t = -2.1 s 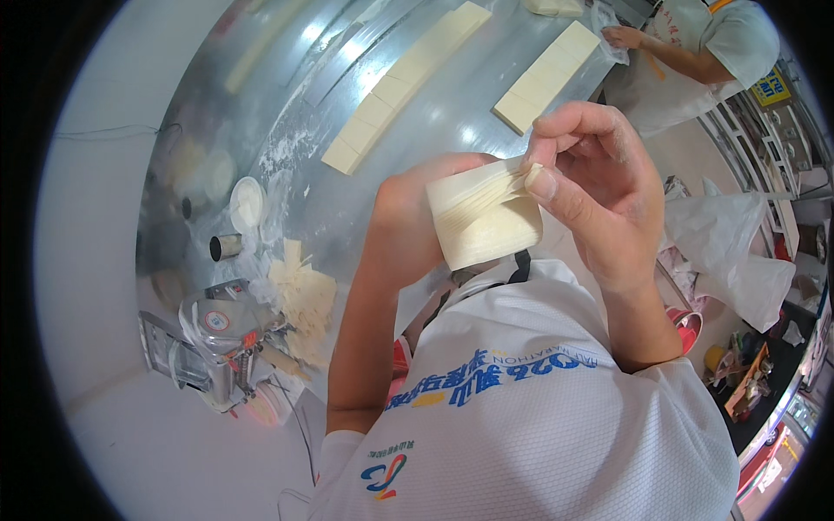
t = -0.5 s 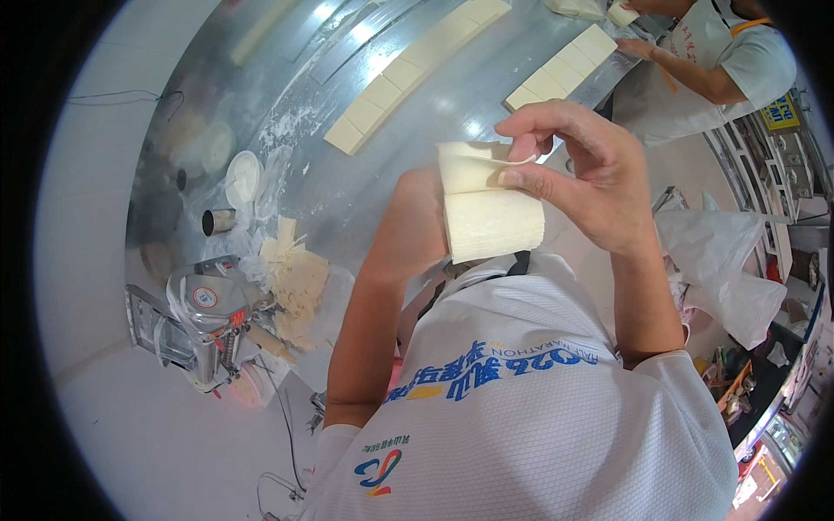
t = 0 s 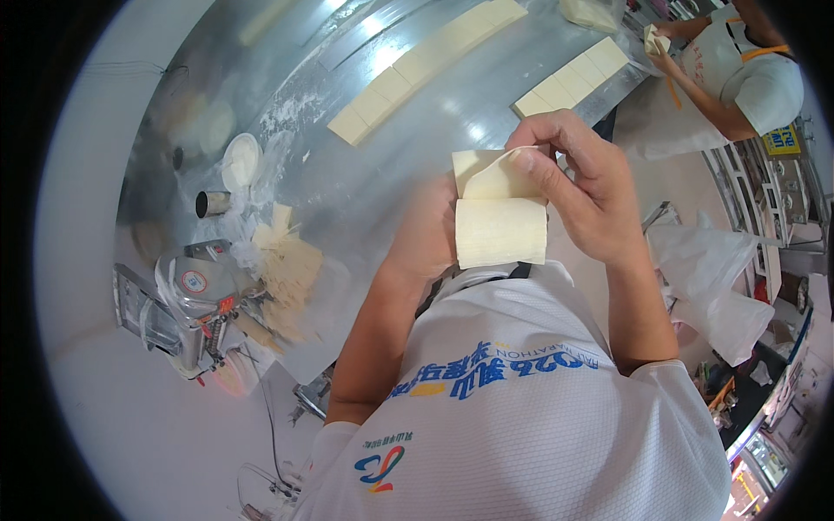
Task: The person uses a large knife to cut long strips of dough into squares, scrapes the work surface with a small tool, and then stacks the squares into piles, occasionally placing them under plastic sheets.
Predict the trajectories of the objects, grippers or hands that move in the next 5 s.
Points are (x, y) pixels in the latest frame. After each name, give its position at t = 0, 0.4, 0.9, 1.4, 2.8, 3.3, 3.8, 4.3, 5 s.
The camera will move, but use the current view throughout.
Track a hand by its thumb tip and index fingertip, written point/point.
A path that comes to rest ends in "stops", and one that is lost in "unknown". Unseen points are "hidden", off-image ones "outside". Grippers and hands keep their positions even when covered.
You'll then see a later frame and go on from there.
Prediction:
stack of dough squares: (499, 215) (471, 220) (459, 224) (455, 233) (407, 280) (396, 284) (423, 273) (429, 261) (382, 242)
single dough square: (502, 177) (500, 111) (436, 84) (436, 84) (287, 165) (282, 216) stops
left hand: (488, 190)/(515, 176) (460, 205)/(485, 192) (461, 224)/(463, 191) (475, 244)/(472, 199) (418, 291)/(410, 260) (396, 293)/(389, 265) (420, 269)/(435, 259) (432, 253)/(443, 254) (366, 250)/(376, 246)
right hand: (521, 164)/(515, 151) (522, 58)/(521, 56) (483, 135)/(473, 122) (448, 207)/(433, 185) (239, 186)/(234, 174) (383, 216)/(379, 259) (420, 221)/(411, 227) (431, 232)/(421, 234) (392, 213)/(385, 201)

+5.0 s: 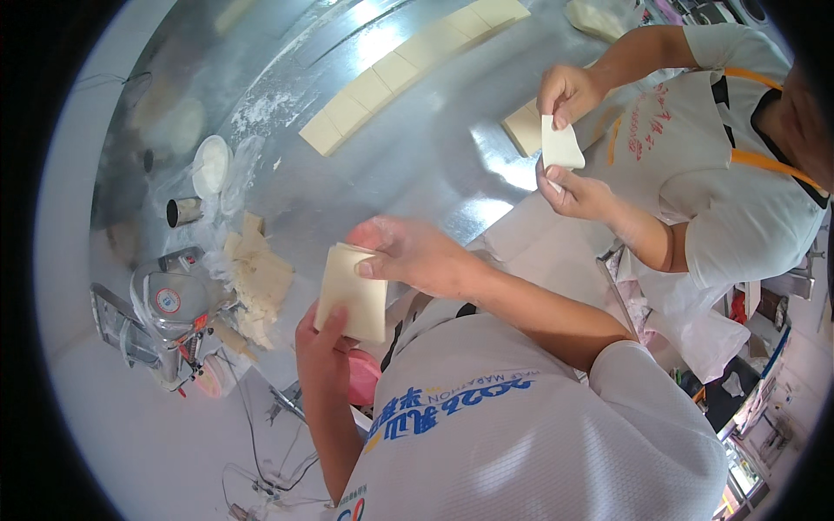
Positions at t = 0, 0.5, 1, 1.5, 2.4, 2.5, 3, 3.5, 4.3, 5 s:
stack of dough squares: (353, 293) (348, 284) (358, 312) (343, 370) (329, 325) (321, 316) (354, 286) (342, 299) (309, 308) (323, 293)
clear plastic bag: (297, 297) (297, 297) (297, 297) (297, 297) (297, 297) (297, 297) (324, 276) (299, 295) (291, 298) (318, 283)
left hand: (336, 304)/(347, 290) (337, 290)/(338, 272) (368, 322)/(352, 278) (348, 381)/(339, 327) (314, 337)/(322, 307) (306, 313)/(306, 298) (378, 292)/(376, 282) (307, 300)/(340, 264) (304, 305)/(310, 274) (317, 295)/(316, 289)
right hand: (362, 269)/(356, 246) (360, 279)/(356, 242) (369, 317)/(362, 271) (368, 393)/(324, 373) (319, 332)/(317, 308) (317, 323)/(315, 297) (359, 300)/(355, 268) (334, 305)/(339, 276) (316, 333)/(299, 297) (319, 286)/(320, 280)

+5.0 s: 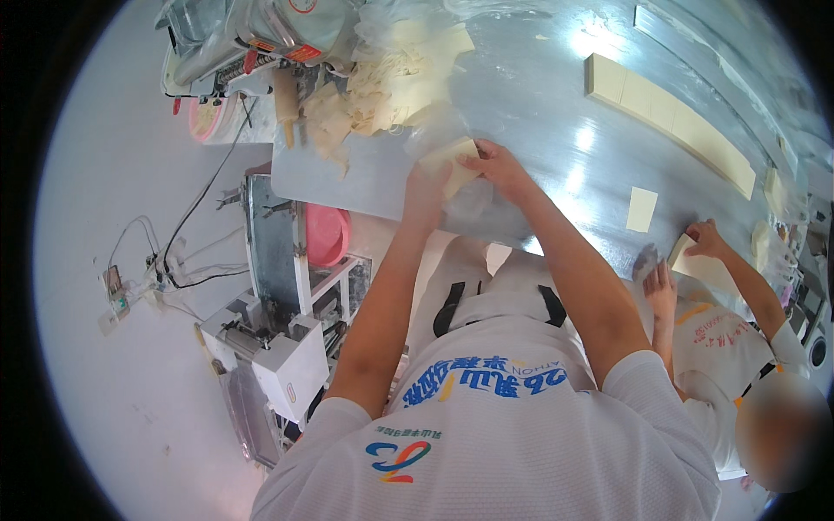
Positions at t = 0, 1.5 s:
stack of dough squares: (451, 167) (436, 187)
clear plastic bag: (446, 150) (430, 173)
left hand: (449, 164)/(444, 154) (432, 185)/(425, 176)
right hand: (460, 159)/(458, 153) (447, 171)/(452, 168)

